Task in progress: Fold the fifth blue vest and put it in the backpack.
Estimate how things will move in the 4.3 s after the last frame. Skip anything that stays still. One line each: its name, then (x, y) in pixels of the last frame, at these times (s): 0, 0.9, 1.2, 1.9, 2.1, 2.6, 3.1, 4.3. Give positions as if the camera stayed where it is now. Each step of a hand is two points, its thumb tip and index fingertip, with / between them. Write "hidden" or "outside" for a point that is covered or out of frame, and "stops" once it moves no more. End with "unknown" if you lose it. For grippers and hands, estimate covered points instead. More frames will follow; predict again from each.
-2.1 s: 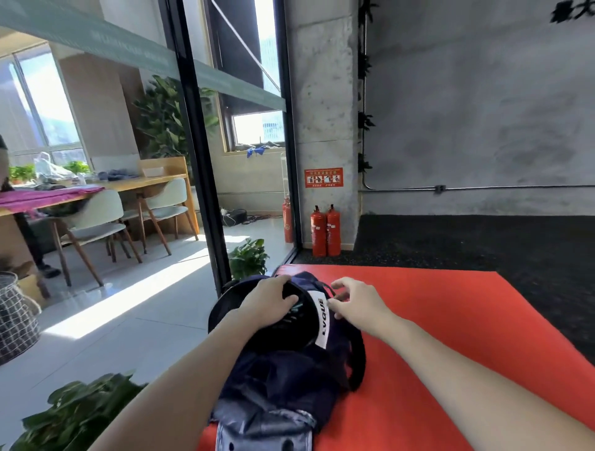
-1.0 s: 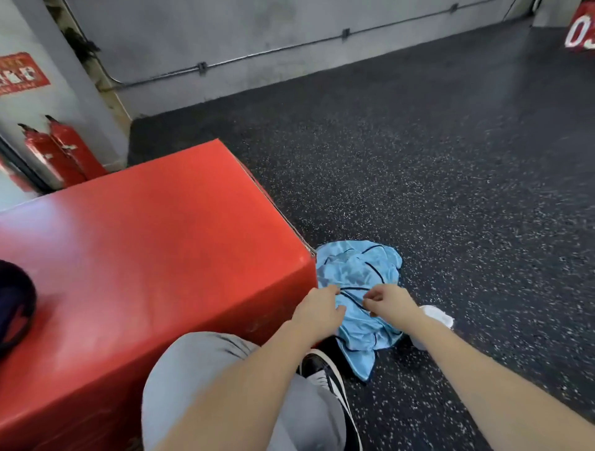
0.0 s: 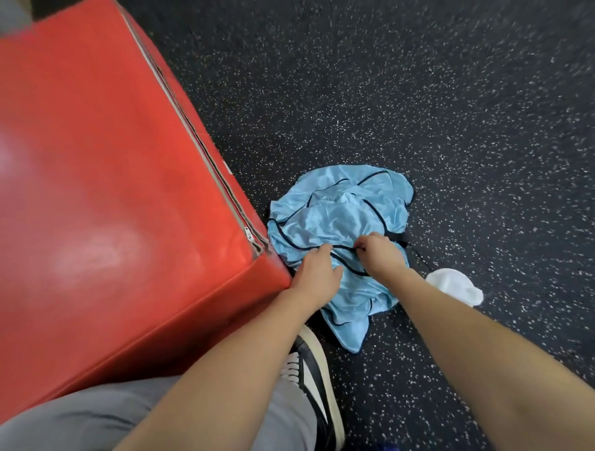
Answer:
light blue vest with black trim: (339, 244) (399, 323) hidden hidden hidden hidden outside outside
left hand: (339, 265)/(328, 246) (454, 52)/(419, 48) unknown
right hand: (363, 249)/(355, 248) outside unknown

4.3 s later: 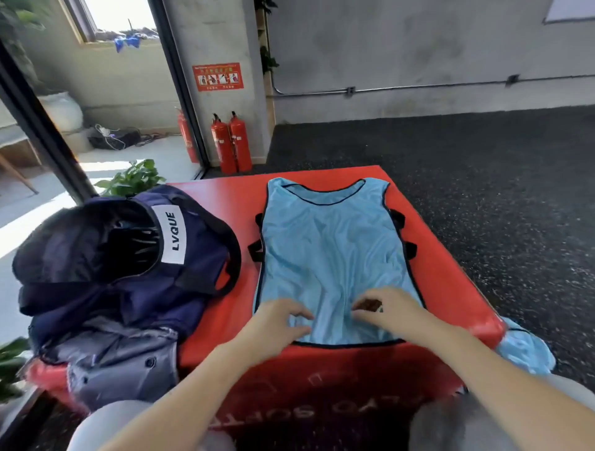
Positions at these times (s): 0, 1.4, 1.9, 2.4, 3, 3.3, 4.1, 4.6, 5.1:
light blue vest with black trim: (333, 260) (330, 254) (332, 268) (337, 243) (333, 249) (333, 249) (330, 243) (332, 243) (331, 237)
left hand: (307, 329)/(309, 320) (279, 299)/(288, 299) (273, 346)/(270, 338) (257, 184)/(259, 185) (272, 287)/(279, 282) (300, 307)/(297, 302) (303, 300)/(292, 294) (269, 277)/(276, 277) (247, 271)/(256, 268)
right hand: (355, 320)/(355, 316) (379, 297)/(375, 302) (400, 331)/(405, 323) (422, 183)/(419, 184) (393, 277)/(389, 270) (345, 328)/(345, 316) (364, 276)/(367, 287) (361, 296)/(361, 286) (415, 274)/(409, 267)

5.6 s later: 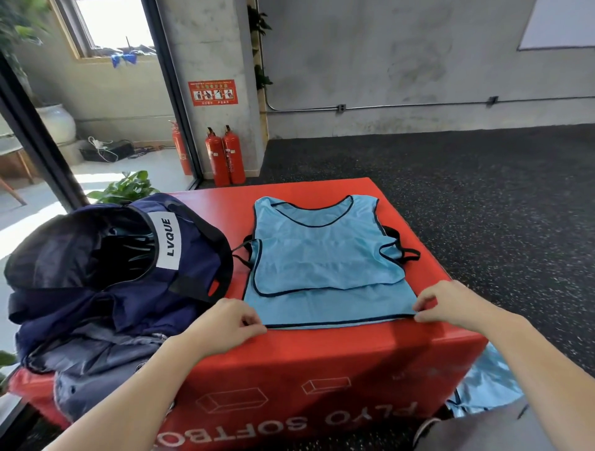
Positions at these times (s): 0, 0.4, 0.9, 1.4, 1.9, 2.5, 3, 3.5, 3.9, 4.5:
light blue vest with black trim: (325, 263) (325, 259) (325, 256) (323, 254) (324, 254) (325, 261) (328, 263) (328, 265) (328, 261) (338, 229)
left hand: (264, 327)/(259, 328) (284, 293)/(286, 291) (277, 283)/(280, 284) (290, 285)/(297, 274) (289, 279)/(292, 278) (253, 292)/(262, 284) (241, 304)/(261, 303) (271, 327)/(270, 321) (249, 311)/(259, 308) (234, 194)/(240, 188)
right hand: (418, 323)/(417, 317) (349, 292)/(349, 295) (315, 290)/(311, 288) (316, 277)/(315, 279) (301, 280)/(298, 278) (389, 289)/(382, 284) (429, 305)/(414, 306) (399, 323)/(397, 317) (408, 313)/(403, 308) (435, 207)/(434, 204)

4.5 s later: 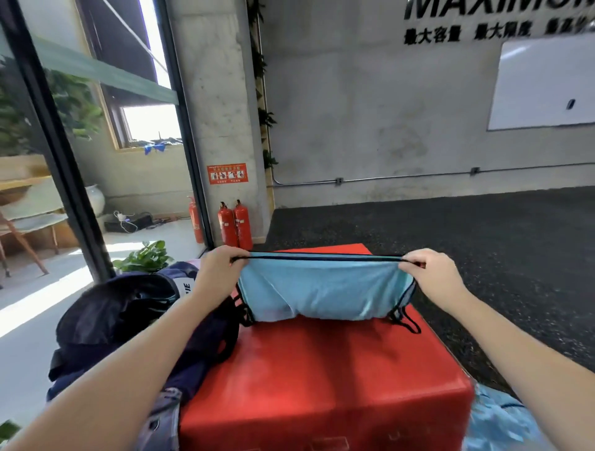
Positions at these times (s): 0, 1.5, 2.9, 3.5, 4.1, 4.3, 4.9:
light blue vest with black trim: (325, 286) (310, 302) (306, 247) (326, 358) (324, 348) (323, 348) (320, 358)
left hand: (243, 260)/(249, 255) (231, 241)/(237, 235) (228, 263)/(239, 261) (247, 325)/(241, 339) (260, 310)/(257, 302) (285, 325)/(288, 315) (299, 361)/(288, 336)
right hand: (402, 267)/(401, 264) (386, 235)/(382, 233) (381, 267)/(374, 261) (401, 323)/(396, 322) (371, 304)/(374, 298) (348, 314)/(352, 310) (341, 354)/(351, 329)

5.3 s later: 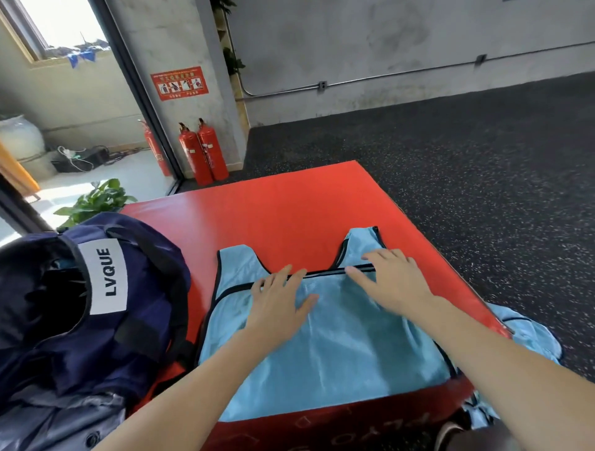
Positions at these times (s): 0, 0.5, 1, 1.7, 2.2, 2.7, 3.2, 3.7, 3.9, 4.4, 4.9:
light blue vest with black trim: (325, 335) (338, 323) (343, 319) (339, 314) (329, 322) (314, 323) (306, 314) (302, 311) (308, 311) (307, 328) (315, 330)
left hand: (314, 291)/(303, 268) (342, 237)/(349, 233) (334, 230)/(339, 232) (344, 226)/(342, 220) (313, 243)/(320, 237) (220, 261)/(220, 251) (220, 251)/(220, 234) (213, 255)/(222, 236) (219, 262)/(226, 250) (239, 277)/(243, 266) (236, 293)/(237, 281)
right hand: (350, 269)/(362, 257) (368, 234)/(367, 234) (383, 223)/(376, 223) (382, 226)/(372, 215) (342, 237)/(342, 231) (253, 269)/(258, 258) (237, 251)/(248, 248) (249, 219)/(246, 231) (246, 249)/(248, 249) (318, 272)/(316, 266) (377, 274)/(374, 259)

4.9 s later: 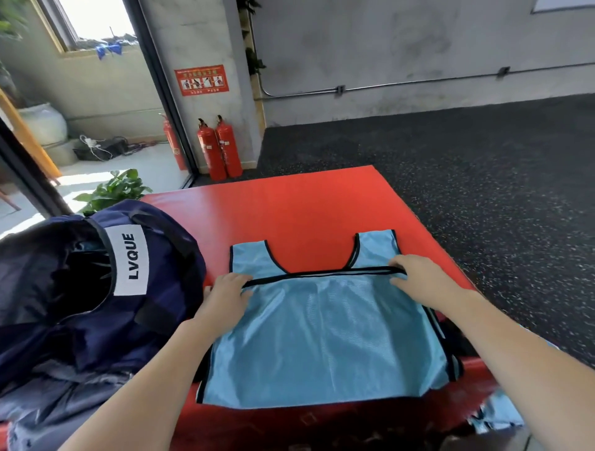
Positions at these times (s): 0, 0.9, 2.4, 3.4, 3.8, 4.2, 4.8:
light blue vest with black trim: (325, 330) (323, 312) (326, 298) (318, 297) (320, 300) (330, 292) (350, 242)
left hand: (250, 288)/(251, 276) (236, 247)/(231, 248) (245, 251)/(241, 241) (259, 324)/(244, 297) (249, 350)/(232, 343) (269, 322)/(248, 311) (289, 242)/(278, 231)
right hand: (392, 279)/(389, 264) (397, 232)/(397, 231) (380, 237)/(388, 235) (377, 310)/(384, 282) (394, 338)/(398, 320) (420, 347)/(420, 332) (391, 297)/(395, 288)

